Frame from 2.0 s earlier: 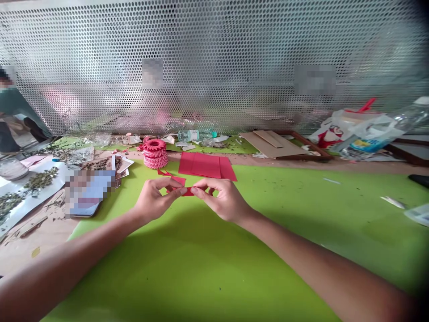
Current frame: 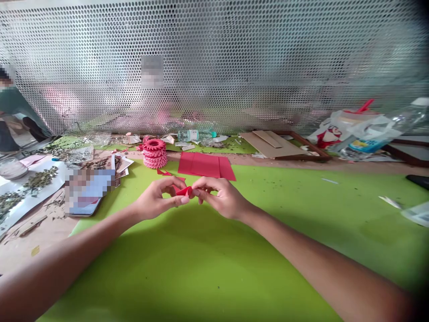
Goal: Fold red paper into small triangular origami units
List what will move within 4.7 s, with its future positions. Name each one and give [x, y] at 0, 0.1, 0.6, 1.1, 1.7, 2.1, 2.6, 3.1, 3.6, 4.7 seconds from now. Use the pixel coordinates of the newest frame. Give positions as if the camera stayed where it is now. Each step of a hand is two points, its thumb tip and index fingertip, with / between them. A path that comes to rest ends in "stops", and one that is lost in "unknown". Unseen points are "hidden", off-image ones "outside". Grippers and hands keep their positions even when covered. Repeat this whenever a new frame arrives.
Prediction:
small folded red paper piece: [186, 192] [188, 193] [190, 188] [187, 188] [187, 196] [188, 193] [188, 191] [189, 192] [201, 207] [198, 206]
left hand: [192, 199]/[186, 193] [190, 195]/[187, 195] [183, 184]/[189, 191] [183, 189]/[182, 196] [184, 191]/[183, 200] [184, 194]/[186, 199] [187, 197]/[184, 198] [178, 195]/[180, 184] [194, 231]/[198, 209] [192, 228]/[201, 208]
right hand: [192, 193]/[189, 194] [192, 194]/[189, 196] [196, 187]/[195, 193] [190, 186]/[189, 190] [191, 191]/[190, 197] [193, 188]/[192, 195] [190, 190]/[188, 194] [198, 193]/[194, 196] [207, 208]/[199, 211] [201, 203]/[206, 206]

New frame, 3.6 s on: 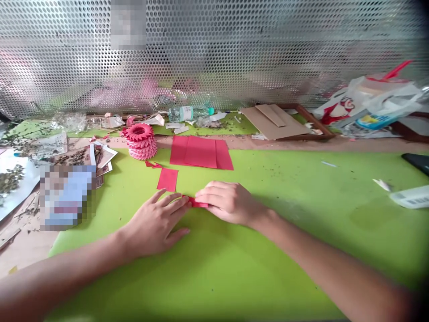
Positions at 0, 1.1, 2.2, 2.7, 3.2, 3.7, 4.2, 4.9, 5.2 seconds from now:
small folded red paper piece: [195, 202] [192, 200] [195, 198] [193, 197] [186, 202] [177, 185] [178, 187] stops
left hand: [188, 229]/[193, 204] [186, 226]/[195, 203] [190, 229]/[198, 202] [188, 226]/[196, 201] [186, 204]/[183, 202] [179, 199]/[178, 190] [180, 197]/[179, 198] [175, 197]/[178, 200] [172, 189]/[162, 204]
right hand: [202, 203]/[194, 205] [195, 197]/[201, 199] [195, 197]/[192, 178] [197, 200]/[192, 191] [193, 204]/[192, 202] [183, 187]/[184, 196] [183, 191]/[180, 197] [181, 192]/[176, 196] [176, 197]/[179, 205]

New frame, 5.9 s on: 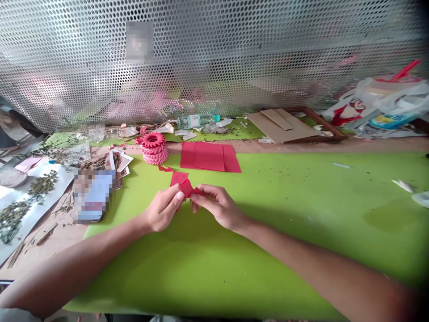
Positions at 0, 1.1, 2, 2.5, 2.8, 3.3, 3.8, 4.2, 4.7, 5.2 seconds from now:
small folded red paper piece: [189, 190] [193, 192] [192, 204] [193, 205] [194, 208] [193, 208] [194, 204] [190, 205] [193, 198] [192, 199]
left hand: [182, 193]/[180, 206] [189, 194]/[188, 209] [189, 201]/[181, 213] [189, 199]/[183, 210] [191, 201]/[186, 213] [190, 201]/[188, 212] [190, 197]/[189, 206] [190, 197]/[185, 208] [191, 195]/[188, 206] [188, 196]/[183, 207]
right hand: [190, 197]/[188, 204] [189, 200]/[188, 206] [190, 196]/[190, 200] [191, 195]/[193, 201] [188, 197]/[193, 204] [191, 197]/[200, 206] [195, 193]/[204, 205] [192, 203]/[199, 213] [194, 195]/[194, 206] [192, 196]/[191, 204]

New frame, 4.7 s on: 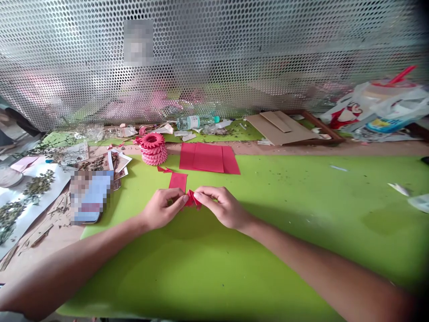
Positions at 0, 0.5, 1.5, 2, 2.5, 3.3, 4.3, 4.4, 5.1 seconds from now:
small folded red paper piece: [192, 199] [190, 200] [189, 199] [191, 199] [190, 198] [190, 194] [183, 204] stops
left hand: [190, 197]/[187, 207] [187, 198]/[182, 208] [185, 197]/[181, 207] [186, 196]/[184, 204] [185, 190]/[183, 209] [189, 194]/[187, 195] [180, 200]/[179, 200] stops
right hand: [193, 196]/[193, 208] [191, 197]/[190, 206] [190, 197]/[193, 205] [192, 199]/[200, 209] [197, 205]/[200, 211] [197, 207]/[193, 206] [195, 210]/[189, 212] [194, 210]/[189, 211] [187, 207]/[186, 205]

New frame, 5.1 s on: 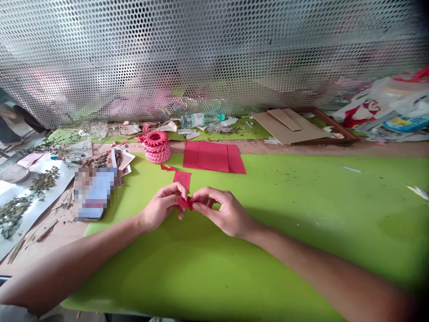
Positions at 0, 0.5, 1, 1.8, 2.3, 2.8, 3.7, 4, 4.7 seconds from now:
small folded red paper piece: [186, 203] [193, 194] [193, 193] [194, 200] [193, 201] [194, 197] [194, 199] [194, 201] [194, 197]
left hand: [185, 199]/[184, 199] [198, 198]/[194, 207] [197, 196]/[192, 207] [200, 202]/[194, 215] [200, 203]/[195, 215] [198, 198]/[195, 208] [197, 202]/[194, 211] [198, 203]/[193, 213] [201, 217]/[194, 197]
right hand: [191, 206]/[189, 204] [197, 198]/[198, 188] [196, 197]/[193, 203] [197, 197]/[198, 208] [196, 200]/[198, 211] [198, 197]/[202, 208] [195, 201]/[201, 210] [193, 201]/[199, 211] [198, 198]/[204, 209]

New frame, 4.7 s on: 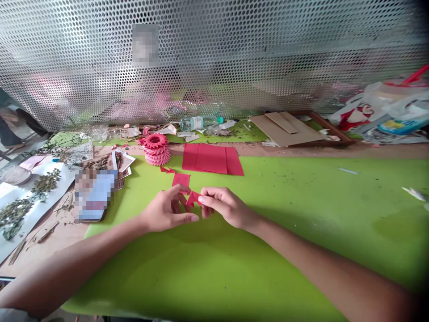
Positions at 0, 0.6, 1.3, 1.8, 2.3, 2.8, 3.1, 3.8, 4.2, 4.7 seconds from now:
small folded red paper piece: [192, 199] [194, 201] [186, 200] [192, 199] [223, 220] [205, 207] [190, 192] [191, 193] [190, 193] [191, 196]
left hand: [199, 218]/[193, 199] [190, 203]/[183, 209] [190, 203]/[183, 214] [198, 204]/[186, 217] [230, 227]/[209, 245] [209, 208]/[196, 225] [191, 192]/[184, 210] [192, 194]/[186, 211] [192, 195]/[186, 210] [192, 198]/[187, 211]
right hand: [197, 199]/[202, 210] [196, 204]/[202, 211] [193, 209]/[197, 218] [202, 202]/[211, 214] [252, 221]/[241, 234] [214, 207]/[217, 224] [205, 188]/[199, 202] [200, 192]/[199, 205] [196, 195]/[196, 205] [194, 199]/[198, 208]

